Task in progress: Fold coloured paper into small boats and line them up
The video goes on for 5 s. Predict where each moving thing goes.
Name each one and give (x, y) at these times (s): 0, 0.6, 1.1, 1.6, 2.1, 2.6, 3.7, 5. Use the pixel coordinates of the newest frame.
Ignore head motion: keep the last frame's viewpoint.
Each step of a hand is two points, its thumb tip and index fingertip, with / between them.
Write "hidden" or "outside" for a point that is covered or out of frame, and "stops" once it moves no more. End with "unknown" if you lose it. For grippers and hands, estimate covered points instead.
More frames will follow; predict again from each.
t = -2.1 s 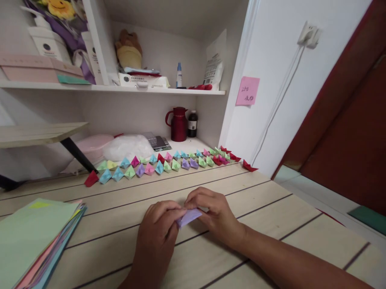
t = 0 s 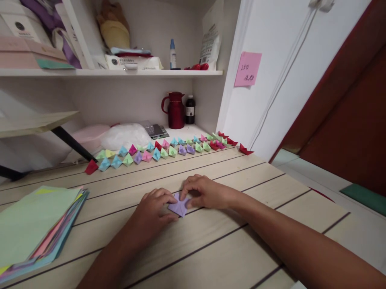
purple folded paper: (179, 206) (179, 205) (180, 205) (181, 206) (179, 207) (178, 206) (175, 187) (172, 186)
left hand: (175, 216)/(179, 206) (174, 213)/(175, 207) (172, 199)/(174, 204) (173, 201)/(167, 207) (169, 201)/(177, 197) (167, 204)/(173, 201) (163, 186)/(162, 180) (171, 194)/(173, 203)
right hand: (187, 208)/(181, 202) (188, 209)/(184, 202) (183, 202)/(184, 199) (180, 196)/(185, 195) (179, 197)/(178, 196) (177, 202)/(174, 194) (181, 178)/(182, 180) (177, 188)/(175, 190)

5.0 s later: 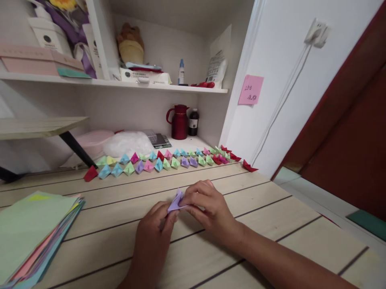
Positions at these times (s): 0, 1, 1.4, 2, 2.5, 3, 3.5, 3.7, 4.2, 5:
purple folded paper: (177, 201) (181, 206) (182, 197) (175, 202) (175, 214) (176, 212) (176, 211) (175, 211) (176, 214) (174, 214)
left hand: (176, 210)/(177, 222) (171, 210)/(180, 199) (177, 209)/(172, 196) (166, 206)/(173, 202) (165, 217)/(172, 223) (169, 215)/(171, 221) (169, 212)/(169, 220) (169, 215)/(168, 221) (163, 215)/(163, 213) (168, 217)/(171, 215)
right hand: (184, 205)/(181, 207) (191, 199)/(185, 204) (186, 203)/(195, 199) (184, 205)/(180, 200) (181, 216)/(178, 218) (180, 209)/(179, 213) (181, 211)/(184, 211) (182, 212)/(183, 207) (182, 211)/(173, 213) (180, 213)/(174, 214)

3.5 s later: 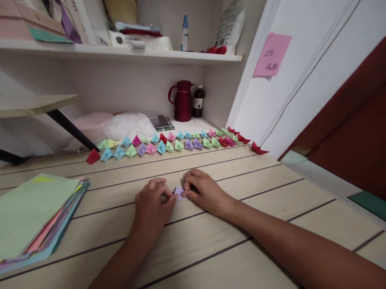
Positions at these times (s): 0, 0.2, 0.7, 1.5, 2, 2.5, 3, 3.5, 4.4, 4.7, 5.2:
purple folded paper: (179, 193) (179, 193) (179, 196) (177, 196) (174, 194) (178, 197) (177, 195) (178, 191) (181, 187) (184, 196) (174, 187)
left hand: (172, 194)/(172, 201) (172, 196)/(171, 202) (167, 196)/(166, 195) (171, 198)/(175, 197) (170, 207)/(182, 203) (164, 195)/(168, 187) (165, 187)/(169, 183) (181, 195)/(180, 189) (179, 189)/(178, 189) (185, 194)/(183, 192) (173, 184)/(173, 183)
right hand: (184, 193)/(187, 193) (185, 194)/(187, 189) (186, 193)/(176, 195) (184, 195)/(177, 196) (179, 198)/(179, 196) (184, 201)/(178, 190) (182, 198)/(186, 194) (183, 192)/(184, 194) (185, 188)/(185, 187) (183, 190)/(179, 192) (183, 182)/(185, 192)

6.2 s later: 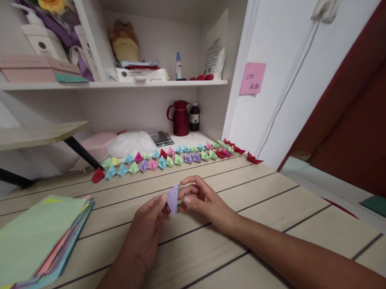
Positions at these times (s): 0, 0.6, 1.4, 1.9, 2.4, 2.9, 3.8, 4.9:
purple folded paper: (173, 199) (180, 201) (187, 195) (184, 197) (183, 202) (186, 199) (178, 206) (177, 200)
left hand: (167, 193)/(172, 203) (173, 196)/(177, 207) (175, 198)/(178, 198) (195, 210)/(190, 198) (190, 209)/(191, 199) (192, 212)/(190, 201) (182, 210)/(189, 214) (180, 199)/(184, 192)
right hand: (186, 200)/(184, 185) (185, 205)/(182, 180) (186, 196)/(187, 196) (189, 200)/(192, 200) (189, 207)/(189, 206) (190, 206)/(192, 202) (191, 208)/(176, 206) (187, 196)/(186, 188)

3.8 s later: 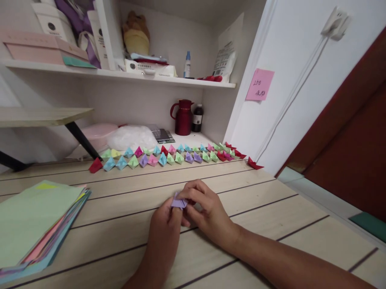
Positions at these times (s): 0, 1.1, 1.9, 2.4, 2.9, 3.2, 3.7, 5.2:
purple folded paper: (179, 202) (178, 196) (182, 201) (180, 199) (181, 200) (183, 203) (181, 193) (188, 195)
left hand: (182, 207)/(189, 211) (181, 195)/(185, 189) (184, 198)/(184, 198) (182, 192)/(188, 206) (183, 195)/(191, 205) (185, 197)/(190, 206) (181, 198)/(185, 204) (180, 200)/(186, 195)
right hand: (191, 206)/(177, 202) (189, 192)/(187, 185) (180, 208)/(189, 213) (191, 192)/(185, 216) (181, 207)/(184, 217) (184, 209)/(189, 222) (182, 197)/(186, 212) (191, 199)/(191, 197)

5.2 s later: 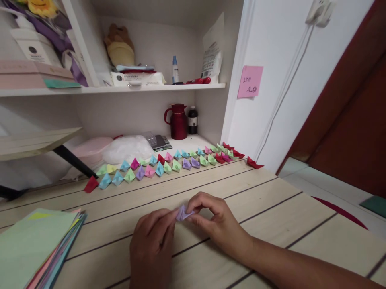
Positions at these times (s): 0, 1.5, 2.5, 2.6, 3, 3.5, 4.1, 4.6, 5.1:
purple folded paper: (183, 214) (179, 219) (183, 224) (180, 222) (181, 222) (183, 224) (178, 219) (182, 222) (179, 223)
left hand: (175, 220)/(182, 214) (172, 217)/(176, 220) (177, 224)/(179, 227) (175, 223)/(176, 224) (176, 223)/(179, 228) (177, 225)/(181, 230) (173, 220)/(174, 221) (176, 223)/(179, 229) (173, 220)/(174, 223)
right hand: (188, 218)/(187, 215) (186, 218)/(182, 206) (187, 218)/(184, 223) (187, 214)/(185, 218) (185, 218)/(180, 215) (187, 220)/(183, 221) (189, 213)/(185, 215) (186, 218)/(182, 221) (188, 215)/(184, 218)

